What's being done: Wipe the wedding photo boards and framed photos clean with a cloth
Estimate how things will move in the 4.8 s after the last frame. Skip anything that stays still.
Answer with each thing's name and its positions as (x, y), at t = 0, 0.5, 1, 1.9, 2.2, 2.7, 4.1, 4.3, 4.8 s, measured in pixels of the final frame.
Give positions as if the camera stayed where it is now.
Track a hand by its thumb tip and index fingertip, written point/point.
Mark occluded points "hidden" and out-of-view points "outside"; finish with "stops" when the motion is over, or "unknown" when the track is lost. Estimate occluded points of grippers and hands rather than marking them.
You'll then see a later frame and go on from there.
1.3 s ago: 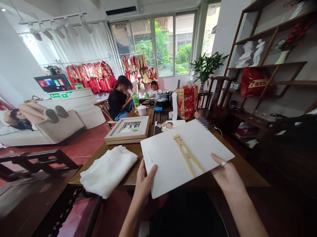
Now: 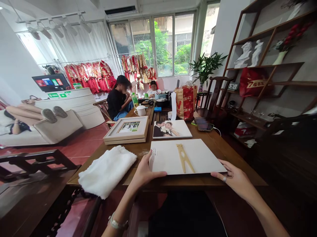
white cleaning cloth: (107, 170) (107, 170) (107, 170) (137, 162) (179, 167) (187, 176) (196, 157) (189, 157) (193, 170)
left hand: (163, 172)/(153, 150) (164, 177)/(151, 150) (165, 180)/(154, 151) (112, 158)/(113, 150) (149, 147)/(151, 141) (178, 180)/(170, 152) (181, 164)/(183, 160) (188, 171)/(198, 165) (178, 170)/(185, 171)
right hand: (212, 172)/(213, 160) (210, 171)/(214, 165) (210, 172)/(213, 164) (196, 191)/(197, 149) (224, 168)/(195, 154) (201, 172)/(198, 165) (216, 173)/(240, 140) (210, 173)/(190, 159) (202, 176)/(191, 163)

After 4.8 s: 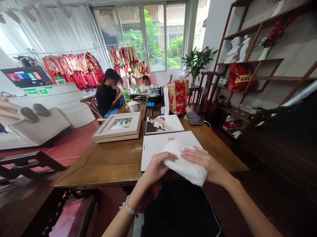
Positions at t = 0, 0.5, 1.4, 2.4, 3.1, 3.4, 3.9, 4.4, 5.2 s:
white cleaning cloth: (184, 162) (197, 139) (188, 153) (187, 145) (188, 145) (179, 141) (193, 140) (193, 154) (199, 159)
left hand: (170, 163)/(176, 164) (156, 152)/(156, 145) (169, 151)/(170, 144) (153, 151)/(145, 144) unknown
right hand: (193, 167)/(183, 156) (206, 152)/(199, 140) (201, 176)/(195, 149) (192, 158)/(179, 144) (191, 158)/(179, 143) (180, 150)/(170, 138) (197, 152)/(184, 139) (204, 172)/(183, 156) (215, 178)/(190, 161)

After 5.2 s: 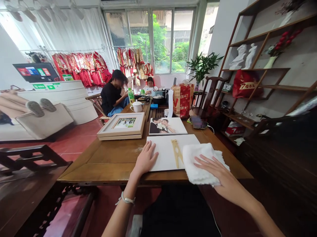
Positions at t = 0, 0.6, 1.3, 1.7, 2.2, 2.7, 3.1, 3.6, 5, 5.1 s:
white cleaning cloth: (203, 163) (193, 145) (178, 145) (189, 149) (181, 165) (165, 147) (170, 147) (165, 153) (172, 156) (176, 154)
right hand: (218, 183)/(193, 164) (204, 160)/(186, 146) (183, 160)/(169, 146) (196, 165)/(181, 151) (191, 184)/(167, 165) (172, 162)/(156, 150) (179, 161)/(161, 151) (169, 168)/(154, 159) (179, 174)/(161, 161) (183, 172)/(167, 158)

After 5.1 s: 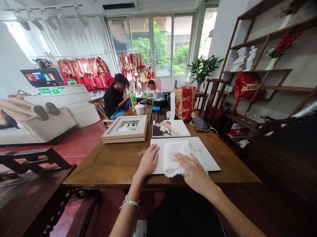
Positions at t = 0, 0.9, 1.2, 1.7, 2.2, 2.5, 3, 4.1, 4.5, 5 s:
white cleaning cloth: (180, 157) (178, 140) (170, 142) (201, 143) (200, 147) (195, 153) (195, 142) (188, 159) (187, 143) (193, 153)
right hand: (188, 175)/(171, 160) (182, 150)/(174, 140) (170, 151)/(163, 145) (204, 153)/(195, 142) (207, 160)/(191, 145) (205, 170)/(185, 153) (197, 153)/(188, 141) (200, 178)/(177, 160) (187, 155)/(178, 142) (200, 170)/(181, 154)

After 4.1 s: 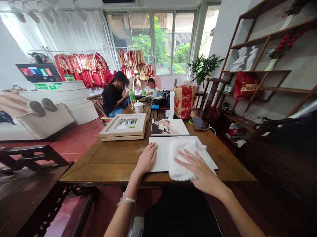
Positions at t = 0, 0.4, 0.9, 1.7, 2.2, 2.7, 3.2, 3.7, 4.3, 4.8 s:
white cleaning cloth: (186, 157) (185, 141) (191, 152) (190, 150) (177, 167) (169, 146) (172, 145) (190, 138) (197, 152) (194, 159)
right hand: (198, 177)/(175, 158) (185, 153)/(176, 141) (198, 169)/(179, 153) (196, 166)/(180, 151) (189, 186)/(165, 169) (174, 161)/(161, 148) (179, 159)/(165, 149) (193, 146)/(185, 139) (211, 168)/(191, 154) (206, 177)/(183, 158)

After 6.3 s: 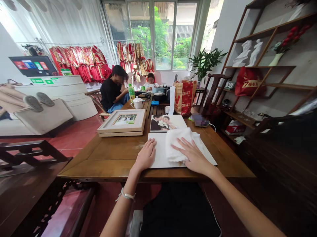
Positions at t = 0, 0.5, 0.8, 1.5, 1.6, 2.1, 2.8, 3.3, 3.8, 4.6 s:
white cleaning cloth: (181, 145) (194, 141) (176, 137) (179, 135) (176, 136) (176, 157) (177, 154) (169, 139) (176, 147) (181, 141)
right hand: (188, 161)/(172, 146) (195, 153)/(186, 141) (176, 147)/(168, 136) (181, 147)/(173, 137) (173, 146)/(167, 136) (188, 176)/(168, 160) (188, 171)/(165, 154) (178, 151)/(160, 145) (186, 164)/(166, 151) (175, 152)/(166, 142)

